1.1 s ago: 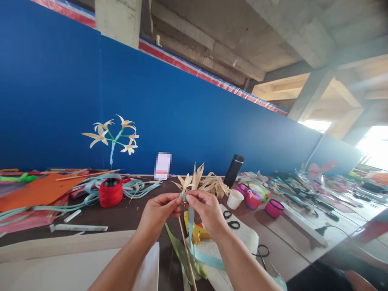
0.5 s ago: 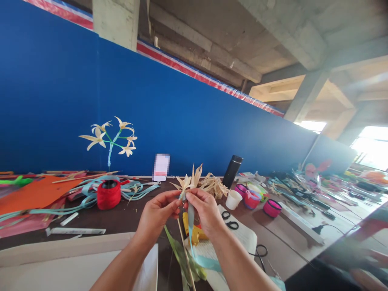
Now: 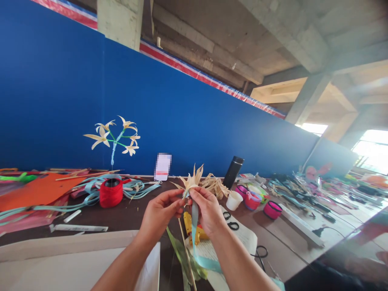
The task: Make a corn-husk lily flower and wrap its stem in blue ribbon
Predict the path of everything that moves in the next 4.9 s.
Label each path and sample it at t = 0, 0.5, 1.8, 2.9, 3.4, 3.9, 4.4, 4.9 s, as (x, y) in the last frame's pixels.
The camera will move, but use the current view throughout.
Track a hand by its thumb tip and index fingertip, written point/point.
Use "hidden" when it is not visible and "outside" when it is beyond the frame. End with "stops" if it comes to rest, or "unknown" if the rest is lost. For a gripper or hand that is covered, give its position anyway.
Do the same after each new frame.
right hand: (191, 190)/(189, 193) (191, 189)/(189, 193) (191, 191)/(191, 193) (192, 192)/(189, 193) (188, 193)/(186, 191) (183, 195)/(184, 191) stops

